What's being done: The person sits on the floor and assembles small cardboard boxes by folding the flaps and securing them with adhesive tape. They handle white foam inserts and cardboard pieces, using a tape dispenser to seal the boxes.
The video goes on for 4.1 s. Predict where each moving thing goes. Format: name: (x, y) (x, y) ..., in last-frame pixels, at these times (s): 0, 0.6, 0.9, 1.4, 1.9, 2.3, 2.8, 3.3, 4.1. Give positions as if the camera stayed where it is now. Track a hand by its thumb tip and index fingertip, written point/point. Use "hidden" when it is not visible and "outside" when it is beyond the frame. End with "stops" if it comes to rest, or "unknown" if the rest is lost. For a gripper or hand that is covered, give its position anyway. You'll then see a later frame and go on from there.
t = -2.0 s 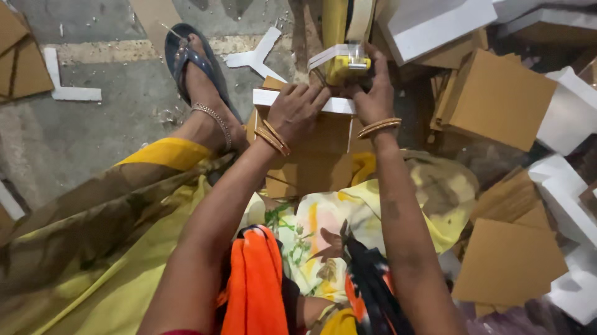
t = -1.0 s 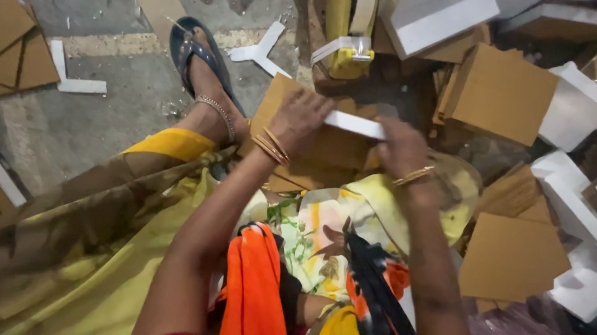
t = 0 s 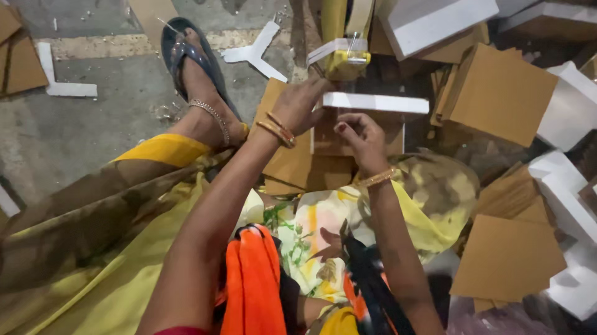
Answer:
L-shaped foam piece covered in brown cardboard: (368, 119) (376, 118) (368, 121) (364, 134) (358, 150) stops
left hand: (324, 108)/(328, 90) (350, 109)/(338, 88) (331, 116)/(333, 80) (324, 118)/(332, 92) (314, 144)/(326, 124) (319, 155)/(325, 132) (323, 154)/(324, 133) (327, 157)/(328, 129) (319, 152)/(323, 129)
right hand: (340, 125)/(340, 120) (344, 122)/(341, 116) (368, 106)/(376, 94) (343, 96)/(373, 54) (342, 107)/(346, 82) (341, 111)/(337, 98) (330, 123)/(324, 105) (335, 122)/(326, 111) (335, 109)/(333, 95)

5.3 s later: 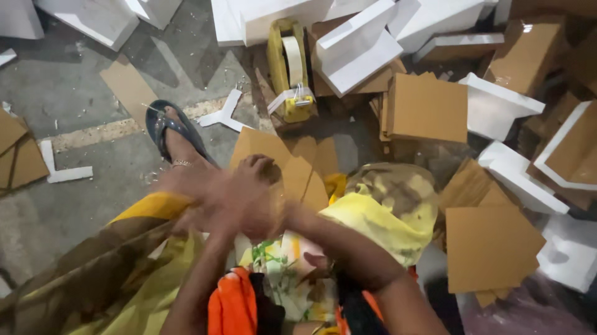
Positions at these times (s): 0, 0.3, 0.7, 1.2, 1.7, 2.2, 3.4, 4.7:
white L-shaped foam insert: (358, 48) (358, 48) (349, 56) (322, 127) (252, 203) (249, 202) (279, 188) (289, 182)
large creased brown cardboard sheet: (271, 163) (271, 163) (271, 163) (253, 177) (258, 167) (259, 168) (264, 156) (268, 158)
left hand: (275, 177)/(274, 158) (272, 186)/(267, 157) (274, 187)/(269, 156) (246, 166)/(245, 151) (240, 149)/(232, 138) (243, 156)/(247, 151) (271, 172)/(275, 153) (287, 177)/(285, 158)
right hand: (186, 254)/(152, 205) (354, 101)/(363, 66) (349, 57)/(336, 29) (348, 154)/(355, 128) (286, 209)/(274, 179) (289, 210)/(267, 183) (296, 179)/(293, 148) (306, 180)/(320, 148)

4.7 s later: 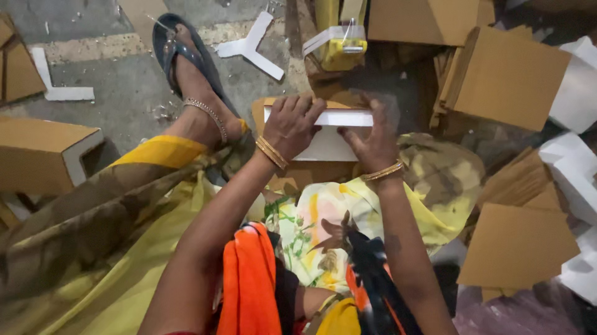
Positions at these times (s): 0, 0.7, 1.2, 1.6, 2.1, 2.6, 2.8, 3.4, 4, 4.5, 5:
white L-shaped foam insert: (322, 132) (325, 106) (316, 110) (319, 119) (321, 126) (320, 127) (319, 127) (312, 123) (330, 127) stops
large creased brown cardboard sheet: (317, 103) (320, 70) (313, 76) (320, 89) (319, 98) (317, 99) (315, 100) (315, 96) (324, 101) stops
small creased brown cardboard sheet: (511, 78) (511, 78) (511, 78) (511, 78) (511, 78) (511, 78) (511, 78) (511, 78) (511, 78) (532, 79) (534, 77)
left hand: (319, 126)/(322, 102) (318, 105)/(311, 72) (295, 110)/(282, 77) (294, 112)/(286, 81) (316, 124)/(318, 96) (314, 121)/(313, 96) (308, 123)/(310, 96) (289, 120)/(279, 97) (328, 121)/(323, 98) stops
right hand: (340, 133)/(365, 97) (350, 105)/(358, 87) (338, 127)/(364, 87) (341, 145)/(358, 108) (342, 143)/(356, 128) (343, 119)/(355, 96) (341, 123)/(356, 103) (339, 122)/(357, 101) (457, 101)/(485, 67) (521, 114)/(541, 56) (518, 124)/(523, 77)

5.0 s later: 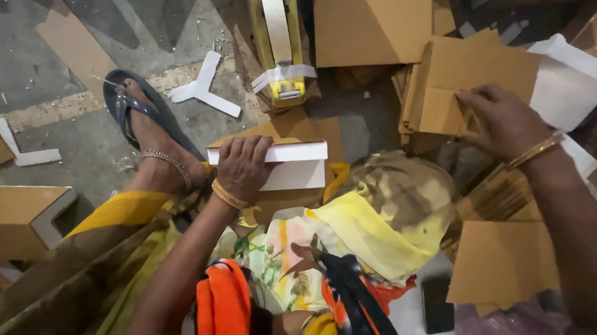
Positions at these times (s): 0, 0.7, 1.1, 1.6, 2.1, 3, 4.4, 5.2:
white L-shaped foam insert: (282, 164) (282, 161) (226, 152) (292, 152) (283, 147) (277, 142) (287, 180) (288, 179)
large creased brown cardboard sheet: (275, 140) (272, 136) hidden hidden hidden (277, 128) (282, 112) (278, 114)
small creased brown cardboard sheet: (478, 88) (473, 62) (293, 175) (297, 181) (297, 169) (284, 162) (292, 144) (289, 144)
left hand: (280, 158)/(269, 138) (281, 156)/(269, 134) (272, 149)/(269, 139) (278, 164)/(280, 136) (279, 163)/(269, 134) (264, 156)/(266, 126) (256, 147)/(240, 128) (251, 150)/(236, 135)
right hand: (466, 139)/(461, 95) (461, 105)/(472, 78) (286, 223)/(275, 205) (290, 216)/(284, 203) (272, 193)/(265, 175) (299, 150)/(310, 122) (315, 139)/(321, 126) (325, 145)/(327, 118)

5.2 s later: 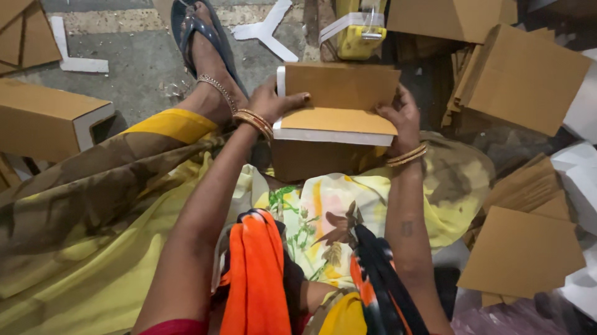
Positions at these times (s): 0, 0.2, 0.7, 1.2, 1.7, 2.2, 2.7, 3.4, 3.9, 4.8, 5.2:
white L-shaped foam insert: (333, 136) (331, 89) (336, 89) (335, 90) (339, 91) (338, 90) (338, 88) (335, 87) (334, 88) (349, 101) (460, 105)
large creased brown cardboard sheet: (340, 66) (334, 73) (338, 73) (337, 76) (341, 77) (341, 77) (343, 76) (338, 74) (339, 74) (341, 70) (333, 88)
small creased brown cardboard sheet: (338, 104) (327, 113) (330, 115) (328, 115) (332, 118) (331, 119) (331, 117) (330, 118) (327, 121) (335, 128) (474, 104)
left hand: (304, 98)/(290, 82) (279, 82)/(279, 59) (293, 102)/(282, 61) (288, 93)/(287, 67) (310, 90)/(316, 72) (305, 93)/(320, 60) (308, 85)/(317, 68) (324, 102)/(332, 56) (318, 94)/(332, 67) (352, 77)/(331, 32) (344, 78)/(332, 34)
right hand: (382, 107)/(389, 81) (381, 115)/(390, 82) (364, 127)/(397, 80) (375, 117)/(388, 88) (363, 108)/(387, 82) (355, 101)/(382, 80) (358, 99)/(382, 78) (355, 110)/(399, 77) (355, 114)/(376, 93) (389, 144)/(397, 111) (535, 120)/(573, 97)

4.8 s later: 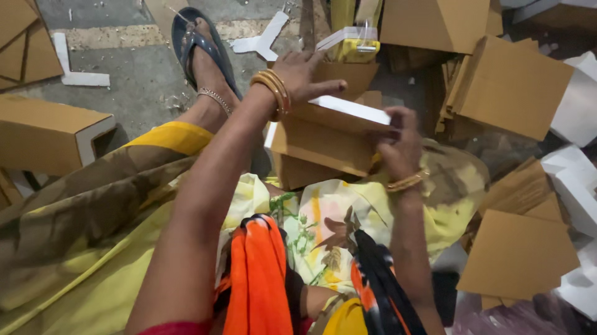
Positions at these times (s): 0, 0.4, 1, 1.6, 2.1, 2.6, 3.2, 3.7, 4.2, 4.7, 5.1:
white L-shaped foam insert: (340, 112) (447, 112) (522, 40) (513, 56) stops
large creased brown cardboard sheet: (331, 82) (324, 100) (324, 100) (327, 103) (321, 106) (317, 107) (278, 134) (331, 100) (330, 88) (321, 76) (323, 79)
small creased brown cardboard sheet: (328, 138) (461, 110) (527, 106) (593, 83) (566, 102) stops
white L-shaped foam insert: hidden hidden hidden hidden hidden hidden (336, 120) (330, 128) (334, 117) (324, 108) (322, 110)
left hand: (343, 89)/(321, 46) (335, 90)/(321, 48) (323, 107)/(320, 51) (317, 105)/(322, 57) (308, 95)/(321, 73) (313, 94)/(321, 78) (318, 90)/(322, 81) (326, 94)/(319, 88) (313, 106)/(320, 88) (296, 104)/(283, 61) (293, 101)/(278, 75)
right hand: (381, 152)/(387, 120) (518, 125)/(552, 103) (588, 148)/(584, 138) (577, 142)/(584, 133) (442, 64)/(465, 44) unknown

